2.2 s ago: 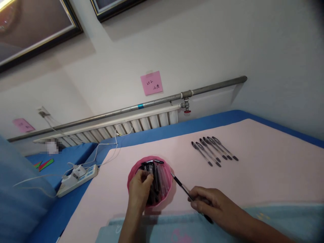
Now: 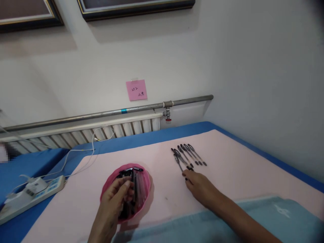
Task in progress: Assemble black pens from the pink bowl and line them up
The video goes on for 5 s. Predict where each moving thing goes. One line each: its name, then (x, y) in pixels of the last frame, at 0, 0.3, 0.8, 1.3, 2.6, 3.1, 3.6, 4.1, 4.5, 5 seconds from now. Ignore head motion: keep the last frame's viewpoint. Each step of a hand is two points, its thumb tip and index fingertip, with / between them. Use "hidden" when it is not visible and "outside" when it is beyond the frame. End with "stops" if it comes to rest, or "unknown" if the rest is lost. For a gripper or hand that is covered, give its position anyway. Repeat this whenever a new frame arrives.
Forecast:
black ink refill: hidden hidden hidden (141, 177) (171, 189) (183, 176) (182, 176) (179, 183) (159, 193) (169, 186)
clear pen barrel: hidden hidden hidden hidden hidden (154, 196) (156, 197) (161, 201) (162, 203) (169, 192)
left hand: (132, 180)/(131, 177) (118, 178)/(117, 178) (125, 189)/(124, 191) (141, 184)/(142, 188) (128, 185)/(128, 188) (160, 196)/(164, 187) (162, 199)/(168, 191) (166, 200)/(171, 195) (163, 193)/(162, 191) (117, 183)/(120, 179)

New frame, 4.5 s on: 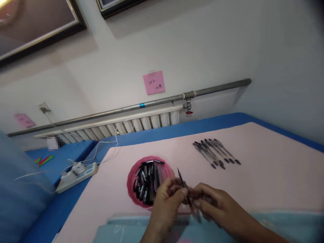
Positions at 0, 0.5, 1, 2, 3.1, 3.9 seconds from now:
black ink refill: (185, 188) (195, 183) (196, 183) (196, 182) (196, 183) (203, 176)
clear pen barrel: (189, 199) (195, 189) (197, 189) (197, 187) (197, 189) (202, 182)
left hand: (189, 189)/(187, 187) (141, 174)/(143, 171) (132, 184)/(134, 181) (132, 187)/(135, 186) (133, 184)/(137, 186) (166, 186)/(161, 182)
right hand: (192, 197)/(196, 203) (189, 194)/(193, 197) (192, 193)/(194, 196) (194, 194)/(196, 197) (194, 195)/(200, 199) (197, 188)/(198, 191)

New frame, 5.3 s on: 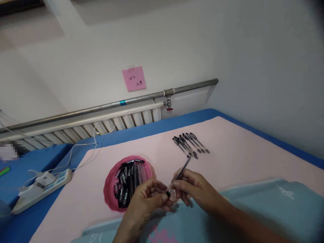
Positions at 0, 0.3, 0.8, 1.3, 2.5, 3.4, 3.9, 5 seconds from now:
clear pen barrel: (179, 174) (180, 174) (180, 173) (180, 173) (180, 172) (164, 200) (166, 202) (172, 192)
small black pen end plug: (168, 194) (166, 190) (167, 190) (167, 189) (170, 189) (184, 224) (186, 224) (174, 212)
black rubber pen grip: hidden hidden hidden hidden hidden (143, 175) (147, 178) (170, 175)
left hand: (170, 195)/(166, 190) (170, 191)/(166, 185) (168, 184)/(172, 194) (168, 183)/(175, 196) (130, 180)/(127, 181) (143, 172)/(141, 170) (146, 174)/(145, 171) (107, 170)/(108, 169)
right hand: (173, 181)/(174, 184) (173, 177)/(174, 182) (173, 176)/(174, 181) (173, 175)/(174, 181) (175, 173)/(176, 178) (166, 209)/(170, 216) (167, 207)/(174, 214) (169, 196)/(174, 199)

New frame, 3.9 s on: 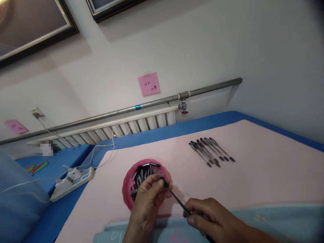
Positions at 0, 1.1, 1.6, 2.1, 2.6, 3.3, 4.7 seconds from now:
clear pen barrel: (186, 211) (193, 201) (192, 198) (192, 199) (192, 200) (192, 200) (190, 206)
small black pen end plug: (211, 240) (196, 224) (196, 222) (196, 223) (196, 224) (197, 224) hidden
black rubber pen grip: (165, 184) (190, 182) (189, 180) (189, 182) (188, 182) (189, 183) (176, 193)
left hand: (164, 179)/(163, 176) (126, 171)/(126, 171) (126, 188)/(134, 183) (130, 183)/(131, 178) (130, 186)/(134, 181) (132, 183)/(134, 182) (159, 182)/(159, 180)
right hand: (187, 217)/(196, 226) (189, 206)/(195, 209) (188, 202)/(191, 204) (188, 203)/(193, 207) (186, 204)/(193, 208) (189, 206)/(194, 209) (188, 210)/(196, 221)

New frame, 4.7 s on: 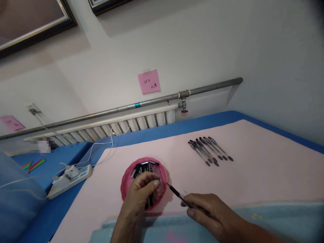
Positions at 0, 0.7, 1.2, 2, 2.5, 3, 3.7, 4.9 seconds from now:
black rubber pen grip: (175, 191) (173, 198) (173, 193) (173, 189) (173, 189) (174, 190) (174, 190) hidden
silver pen tip cone: (160, 180) (166, 192) (166, 186) (167, 181) stops
left hand: (158, 180)/(158, 178) (167, 189)/(168, 187) (168, 185)/(164, 177) (168, 181)/(166, 179) (169, 179)/(168, 182) (171, 182)/(172, 181) (171, 180)/(173, 181) (160, 176)/(165, 174)
right hand: (187, 209)/(194, 219) (188, 215)/(199, 225) (187, 211)/(185, 220) (183, 207)/(190, 221) (183, 206)/(186, 219) (184, 204)/(183, 219) (184, 205)/(197, 222) unknown

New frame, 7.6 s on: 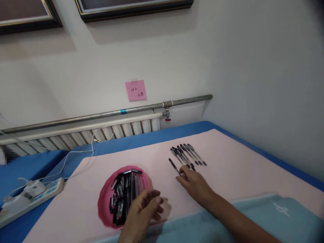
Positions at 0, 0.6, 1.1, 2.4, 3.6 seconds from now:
clear pen barrel: (179, 173) (182, 169) (176, 161) stops
black and clear pen cap: (172, 163) (175, 157) (170, 153) stops
left hand: (159, 194)/(160, 193) (166, 199)/(164, 200) (131, 182)/(132, 185) (128, 193)/(127, 192) (128, 189)/(130, 187)
right hand: (178, 176)/(180, 177) (185, 176)/(181, 176) (179, 181)/(179, 188) (177, 192)/(175, 198) (177, 193)/(175, 198)

